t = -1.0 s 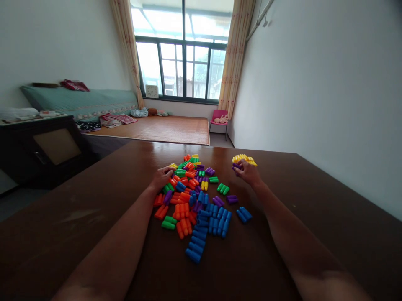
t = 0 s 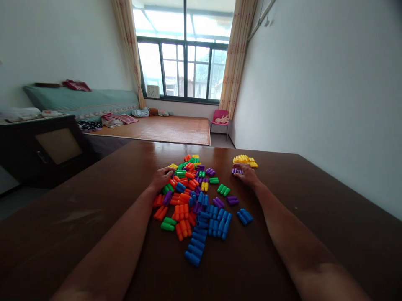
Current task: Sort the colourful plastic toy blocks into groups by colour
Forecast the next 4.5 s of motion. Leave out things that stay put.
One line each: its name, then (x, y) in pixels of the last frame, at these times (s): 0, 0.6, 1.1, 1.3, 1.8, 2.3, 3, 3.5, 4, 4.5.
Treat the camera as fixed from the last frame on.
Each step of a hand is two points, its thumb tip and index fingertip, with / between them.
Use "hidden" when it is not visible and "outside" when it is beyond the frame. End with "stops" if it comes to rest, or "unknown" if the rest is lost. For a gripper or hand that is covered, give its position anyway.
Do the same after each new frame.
purple block: (242, 171) (245, 172) (250, 173) stops
purple block: (233, 201) (233, 201) (233, 201) (232, 201) (255, 180) (254, 179) (254, 167) (249, 170) stops
right hand: (235, 174)/(234, 167) (242, 175)/(239, 169) (230, 195)/(231, 191) (232, 201)/(231, 195) (256, 181)/(254, 178) (252, 182)/(257, 179) (251, 170)/(255, 166) (243, 174)/(243, 167) (240, 173)/(239, 169) (246, 172)/(246, 169)

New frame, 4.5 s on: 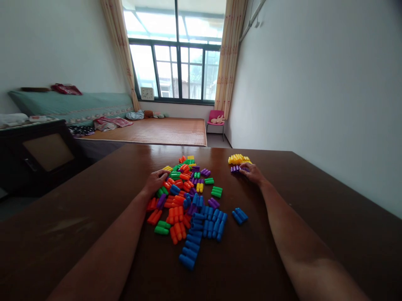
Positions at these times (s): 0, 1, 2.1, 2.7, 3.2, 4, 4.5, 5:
purple block: hidden (193, 206) (195, 206) (209, 182) (236, 181) hidden hidden (235, 177)
purple block: hidden hidden hidden (209, 196) (209, 196) (209, 196) (214, 180) (231, 180)
right hand: (241, 171)/(240, 168) (201, 205)/(193, 192) (204, 210)/(197, 204) (215, 180)/(215, 180) (242, 186)/(241, 181) (212, 190)/(213, 187) (214, 182)/(212, 178) (249, 187)/(248, 181)

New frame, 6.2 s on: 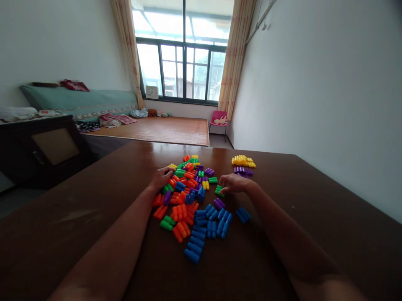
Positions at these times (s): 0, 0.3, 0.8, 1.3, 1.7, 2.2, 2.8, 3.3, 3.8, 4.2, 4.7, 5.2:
purple block: (193, 193) (193, 193) (193, 192) (217, 173) (256, 180) (252, 177) (245, 177) (246, 179) (246, 179) (246, 179) hidden hidden
purple block: hidden hidden hidden hidden hidden hidden (199, 181) (199, 181) (199, 183) (204, 189) (236, 158) (250, 169)
green block: (220, 191) (213, 185) (215, 186) stops
right hand: (221, 192)/(220, 186) (208, 190)/(204, 183) (201, 194)/(195, 190) (216, 176)/(216, 173) (254, 179)/(255, 174) (254, 184)/(255, 178) (244, 179)/(245, 176) (211, 183)/(207, 183) (201, 191)/(197, 184) (207, 193)/(201, 188) (236, 162)/(237, 160) (247, 167)/(251, 171)

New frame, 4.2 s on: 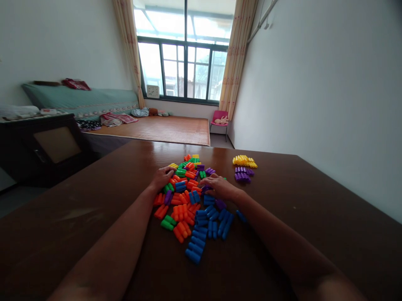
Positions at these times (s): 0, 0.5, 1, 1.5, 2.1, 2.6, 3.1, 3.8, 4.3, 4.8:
purple block: (205, 189) (238, 158) (252, 170) (252, 172) (252, 172) (252, 172) hidden hidden hidden hidden
purple block: (210, 171) (210, 171) (210, 171) (210, 171) (208, 178) (207, 181) (232, 163) (253, 178) stops
purple block: hidden hidden hidden hidden hidden (204, 191) (204, 191) (204, 191) (204, 191) (223, 170)
right hand: (208, 192)/(203, 187) (237, 162)/(239, 160) (249, 168)/(253, 171) (222, 170)/(220, 166) (212, 181)/(213, 178) (208, 185)/(204, 179) (234, 166)/(233, 161) (256, 181)/(259, 177) (215, 182)/(214, 180) (224, 174)/(225, 172)

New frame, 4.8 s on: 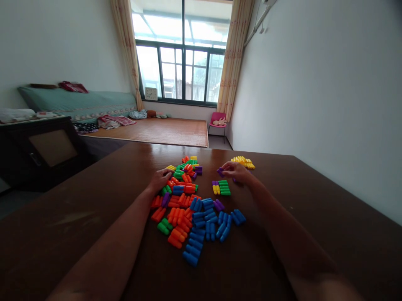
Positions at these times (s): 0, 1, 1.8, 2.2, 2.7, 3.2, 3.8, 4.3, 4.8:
purple block: (220, 171) (253, 180) (253, 180) (253, 180) (253, 180) hidden hidden hidden hidden
purple block: (219, 205) (216, 205) (215, 203) (228, 177) (255, 173) hidden hidden hidden hidden
small purple block: (215, 182) (215, 182) (215, 182) (215, 182) (215, 182) (215, 182) (211, 176) (203, 173) (207, 177)
yellow block: (216, 190) (216, 190) (216, 190) (216, 190) (216, 190) (216, 190) (205, 179) (186, 174) (177, 179)
left hand: (173, 174)/(175, 174) (173, 174)/(175, 174) (173, 174)/(175, 174) (173, 174)/(175, 174) (172, 174)/(174, 174) (173, 174)/(175, 174) (173, 170)/(175, 169) (189, 175)/(192, 172) unknown
right hand: (222, 176)/(223, 174) (218, 209)/(219, 205) (220, 208)/(218, 204) (233, 182)/(231, 177) (254, 172)/(258, 175) (230, 170)/(229, 170) (210, 180)/(209, 176) (205, 177)/(205, 173) (210, 177)/(208, 175)

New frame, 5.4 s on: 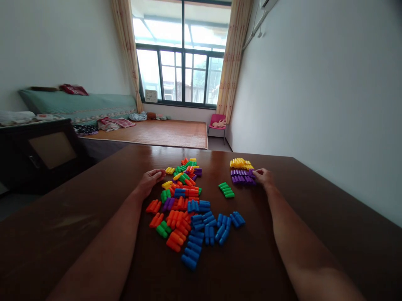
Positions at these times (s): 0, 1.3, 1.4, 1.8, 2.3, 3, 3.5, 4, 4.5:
purple block: hidden (193, 175) (192, 174) (194, 168) (260, 177) (256, 183) (256, 183) (256, 183) hidden
right hand: (252, 172)/(255, 174) (194, 175)/(197, 175) (192, 175)/(194, 174) (193, 172)/(193, 168) (260, 181)/(262, 178) (264, 171)/(263, 169) (175, 182)/(170, 184) unknown

